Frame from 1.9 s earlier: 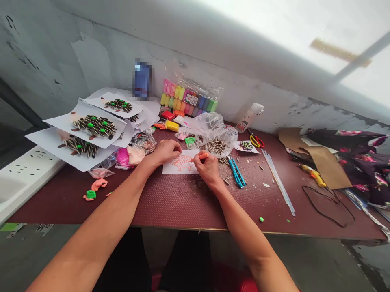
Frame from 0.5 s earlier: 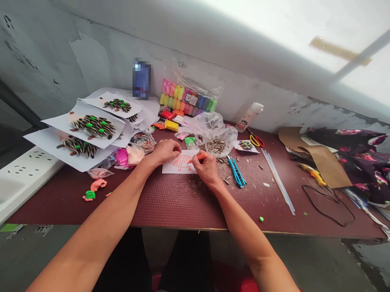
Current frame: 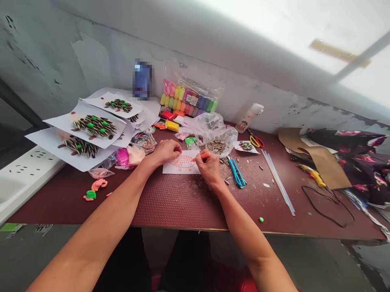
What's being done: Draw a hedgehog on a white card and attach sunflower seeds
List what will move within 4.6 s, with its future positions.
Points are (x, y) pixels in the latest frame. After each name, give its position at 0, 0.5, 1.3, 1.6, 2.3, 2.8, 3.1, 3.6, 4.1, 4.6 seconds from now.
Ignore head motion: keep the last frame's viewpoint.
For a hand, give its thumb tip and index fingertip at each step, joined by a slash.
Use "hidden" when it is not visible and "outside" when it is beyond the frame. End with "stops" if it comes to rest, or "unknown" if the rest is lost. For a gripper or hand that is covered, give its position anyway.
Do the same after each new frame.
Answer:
right hand: (198, 154)/(201, 163) (198, 155)/(201, 162) (198, 156)/(199, 163) (201, 154)/(202, 162) (199, 155)/(201, 163) (199, 155)/(201, 163) (199, 155)/(201, 162) (201, 155)/(201, 163) (193, 157)/(194, 166) (191, 157)/(192, 166)

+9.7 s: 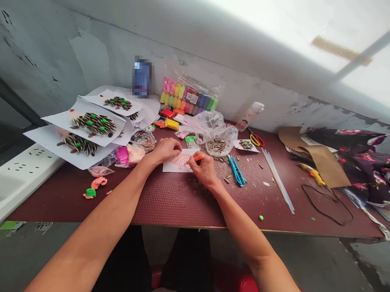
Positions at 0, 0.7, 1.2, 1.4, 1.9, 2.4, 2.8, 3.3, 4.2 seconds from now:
orange marker pen: (194, 159) (194, 159) (197, 158) (197, 158) (197, 158) (196, 159) (197, 158) stops
right hand: (191, 157)/(192, 165) (190, 158)/(189, 166) (195, 156)/(194, 164) (194, 156)/(193, 165) (193, 157)/(194, 165) (192, 157)/(190, 164) (193, 157)/(191, 165) (198, 154)/(201, 162) (196, 155)/(198, 162)

